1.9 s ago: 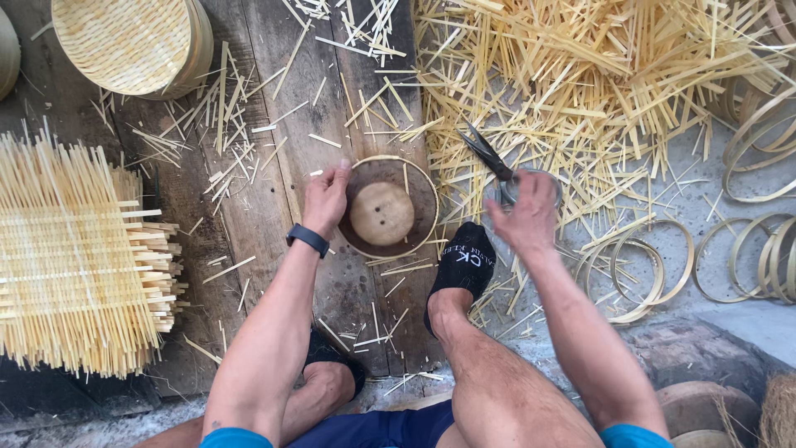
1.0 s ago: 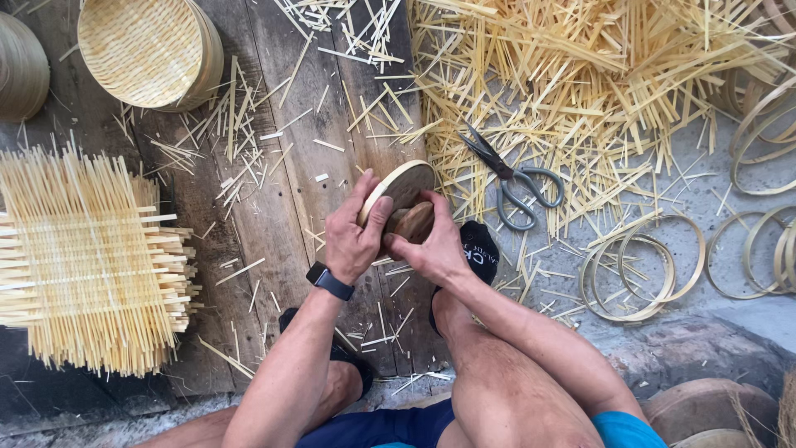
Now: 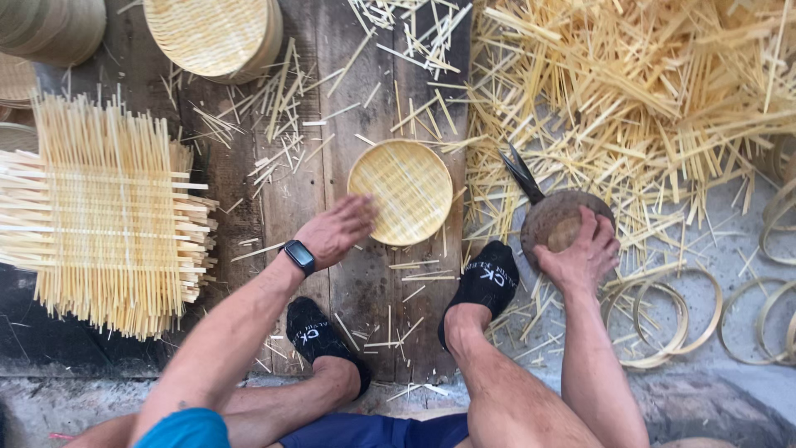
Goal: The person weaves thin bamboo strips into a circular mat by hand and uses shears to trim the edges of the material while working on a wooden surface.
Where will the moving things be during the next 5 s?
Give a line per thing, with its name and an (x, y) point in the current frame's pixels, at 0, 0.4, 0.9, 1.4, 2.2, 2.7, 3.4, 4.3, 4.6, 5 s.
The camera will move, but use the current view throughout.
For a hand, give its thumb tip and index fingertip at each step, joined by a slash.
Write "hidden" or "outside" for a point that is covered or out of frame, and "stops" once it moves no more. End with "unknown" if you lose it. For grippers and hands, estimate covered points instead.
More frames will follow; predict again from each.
round wooden mold with knob: (567, 229) (563, 226) (559, 225) (419, 201) (383, 216) (383, 216) (383, 216) hidden hidden hidden
round woven bamboo tray: (399, 192) outside outside (172, 16) stops
woven bamboo mat: (109, 218) (109, 218) (109, 218) (109, 218) (93, 218) (90, 142) (313, 156) (414, 183) stops
woven bamboo mat: hidden hidden hidden hidden hidden (20, 263) (113, 215) (200, 180) stops
left hand: (354, 233)/(385, 220) (225, 75)/(243, 65) (213, 75)/(227, 59) (397, 176)/(399, 161) (172, 216)/(167, 216) (113, 190)/(124, 197) (346, 240)/(356, 251) (388, 221)/(363, 190) (390, 220)/(368, 191) (391, 221)/(372, 183)
right hand: (540, 251)/(584, 208) (541, 250)/(588, 204) (542, 251)/(586, 205) (513, 194)/(473, 198) (465, 234)/(464, 226) (464, 230)/(461, 224) (497, 223)/(480, 213) (439, 229)/(465, 199) stops

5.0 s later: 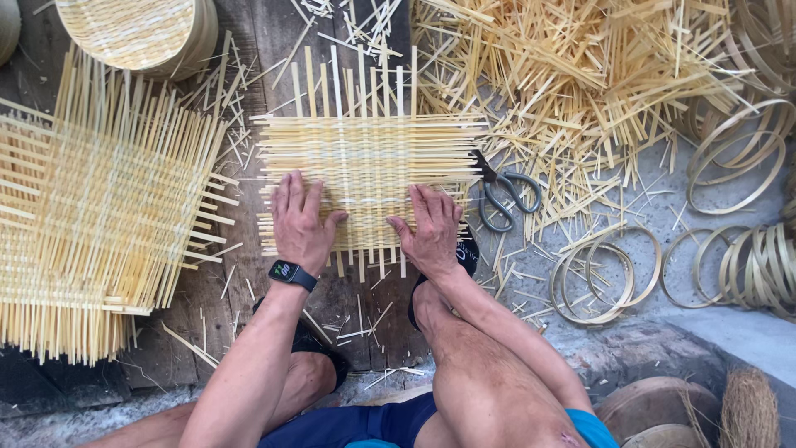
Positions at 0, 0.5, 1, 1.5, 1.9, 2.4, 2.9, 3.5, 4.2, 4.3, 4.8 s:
woven bamboo mat: (364, 172) (367, 156) (381, 161) (362, 191) stops
thin bamboo ring: (623, 266) (623, 266) (677, 249) (490, 300) (426, 346) (413, 283) (391, 243) (375, 181) (371, 171) stops
left hand: (346, 215)/(322, 179) (362, 234)/(368, 190) (390, 218)/(380, 171) (431, 184)/(457, 173) (322, 142)/(351, 248) (344, 162)/(393, 215) (329, 170)/(334, 200) (304, 166)/(299, 170) (320, 177)/(314, 172) (320, 179)/(315, 173) (326, 178)/(320, 172)
right hand: (388, 221)/(412, 188) (467, 204)/(487, 187) (627, 256)/(631, 256) (473, 268)/(485, 207) (361, 276)/(363, 249) (380, 213)/(387, 185) (463, 159)/(453, 197) (442, 167)/(446, 162) (424, 165)/(428, 155) (423, 166)/(427, 159) (429, 166)/(434, 159)

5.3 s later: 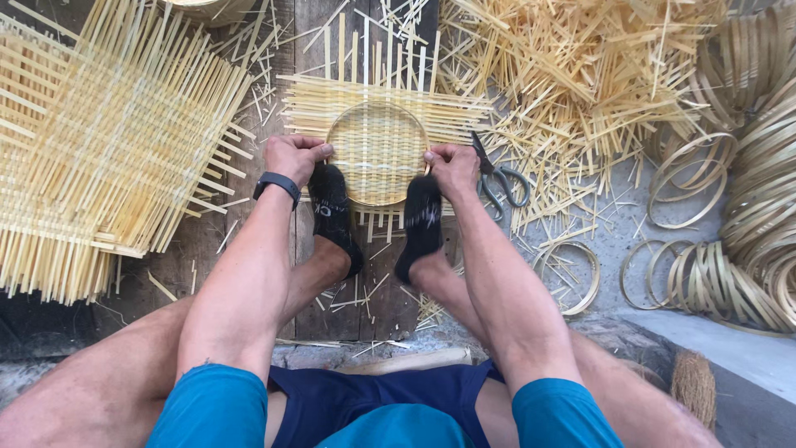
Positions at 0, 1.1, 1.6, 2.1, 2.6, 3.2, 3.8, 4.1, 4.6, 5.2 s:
large metal shears: (490, 172) (490, 172) (490, 172) (490, 172) (490, 172) (469, 180) (530, 166) (417, 190) (440, 183) (457, 183)
round wooden mold with knob: hidden hidden hidden hidden hidden (372, 172) (367, 159) (363, 157) (385, 170) (391, 175)
woven bamboo mat: (377, 149) (364, 114) (370, 126) (381, 140) (414, 106) (377, 164) (374, 151) (363, 147) (389, 159) (405, 163)
thin bamboo ring: (377, 153) (368, 145) (367, 155) (377, 159) (402, 108) hidden hidden hidden hidden hidden
left hand: (328, 149)/(322, 146) (375, 94)/(373, 94) (369, 97)/(361, 105) (364, 94)/(357, 120) (408, 100)/(380, 87) (393, 192)/(357, 143) (382, 200)/(387, 136) (383, 189)/(360, 130) (405, 204)/(399, 150) (393, 211)/(412, 162)
right hand: (428, 155)/(434, 151) (382, 129)/(387, 95) (387, 97)/(380, 109) (386, 96)/(387, 115) (647, 109)/(654, 128) (473, 216)/(491, 195) (487, 191)/(489, 193) (406, 217)/(418, 230) (446, 210)/(465, 195) (466, 193)/(479, 190)

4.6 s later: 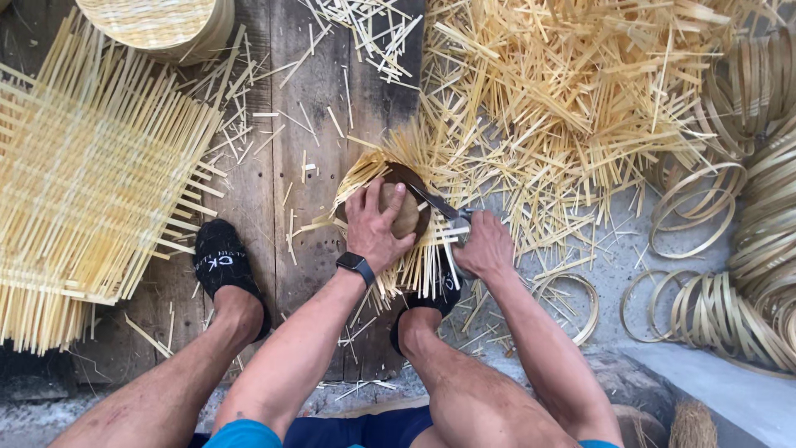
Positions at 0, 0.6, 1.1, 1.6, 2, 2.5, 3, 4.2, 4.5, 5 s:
large metal shears: (448, 213) (467, 209) (471, 204) (468, 203) (468, 205) (460, 199) (451, 199) (454, 208) (441, 210) (452, 208)
round wooden mold with knob: (389, 205) (395, 211) (395, 206) (393, 207) (388, 210) (389, 208) (386, 210) (379, 208) stops
woven bamboo mat: (389, 208) (393, 213) (392, 205) (389, 206) (386, 209) (389, 207) (386, 209) (379, 208) stops
left hand: (410, 239)/(403, 186) (398, 246)/(416, 197) (414, 243)/(397, 190) (401, 243)/(408, 188) (381, 248)/(412, 204) (415, 234)/(382, 180) (402, 239)/(396, 183) (399, 234)/(356, 171) (402, 231)/(348, 171) (393, 240)/(378, 174)
right hand: (454, 240)/(475, 224) (476, 220)/(489, 215) (480, 219)/(496, 212) (478, 218)/(495, 212) (474, 215)/(494, 208) (474, 217)/(488, 204) (459, 214)/(475, 199) (461, 216)/(482, 203) (444, 221)/(471, 207) (461, 218)/(479, 203)

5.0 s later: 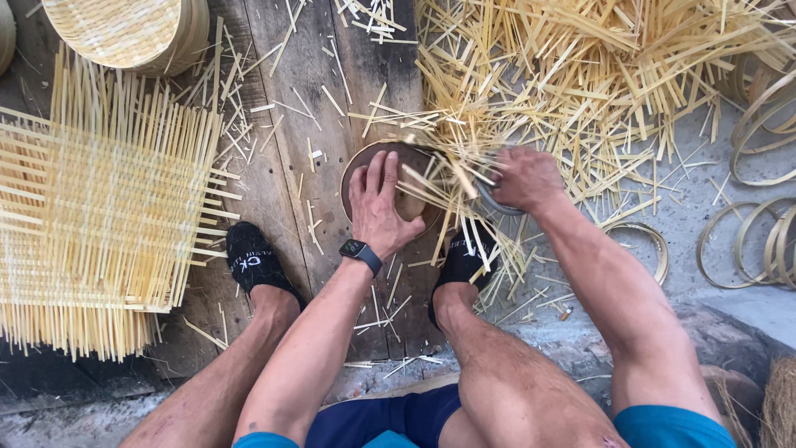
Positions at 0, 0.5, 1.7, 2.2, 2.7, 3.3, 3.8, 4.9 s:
large metal shears: (479, 174) (500, 149) (529, 122) stops
round wooden mold with knob: (392, 190) (398, 194) (391, 193) (396, 207) (397, 208) (391, 189) (403, 198) (408, 203)
woven bamboo mat: (392, 190) (398, 194) (391, 193) (396, 207) (397, 208) (391, 189) (390, 183) (311, 93)
thin bamboo ring: (392, 190) (398, 194) (391, 193) (396, 207) (397, 208) (391, 189) (394, 188) (311, 93)
left hand: (417, 218)/(391, 152) (416, 228)/(424, 165) (387, 145)/(377, 137) (415, 151)/(403, 150) (358, 198)/(353, 189) (379, 226)/(381, 225) (374, 207)/(368, 177) (309, 165)/(322, 151)
right hand: (490, 184)/(509, 164) (512, 175)/(532, 167) (516, 174)/(541, 147) (440, 188)/(446, 189) (443, 206)/(443, 207) (427, 212)/(425, 218) (397, 220)/(439, 169) (439, 214)/(428, 201)

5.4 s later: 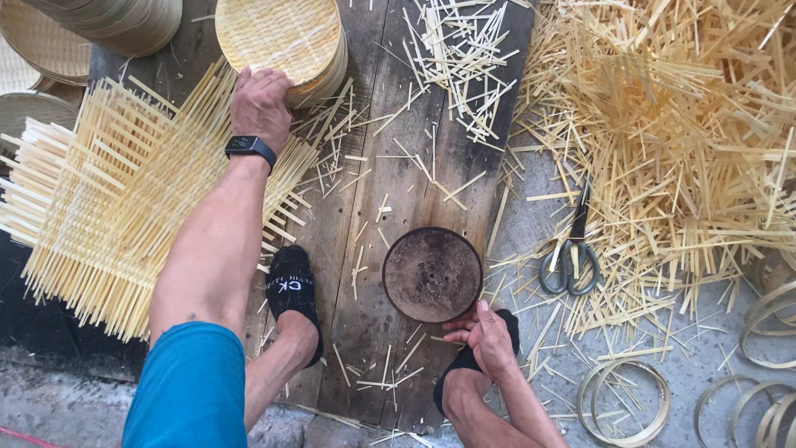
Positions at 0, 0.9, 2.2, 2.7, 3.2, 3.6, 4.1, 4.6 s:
woven bamboo mat: (277, 29) (291, 75) (291, 75) (291, 75) (291, 75) (291, 75) (291, 75) hidden
thin bamboo ring: (277, 29) (291, 75) (291, 75) (291, 75) (291, 75) (291, 75) (291, 75) hidden
woven bamboo mat: (205, 187) (205, 179) (451, 270) (442, 267) (443, 262) (448, 238) (442, 238) (441, 215)
left hand: (277, 85)/(293, 83) (270, 247)/(222, 185) (386, 349)/(419, 329) (425, 315)/(402, 266) (428, 311)/(406, 265) (430, 286)/(408, 238) (431, 298)/(449, 256) (439, 296)/(465, 261)
right hand: (484, 302)/(456, 303) (473, 302)/(453, 304) (549, 315)/(529, 294) (515, 308)/(532, 295) (471, 318)/(496, 299) (475, 294)/(499, 275) (472, 293)/(496, 274) (621, 379)/(642, 380)

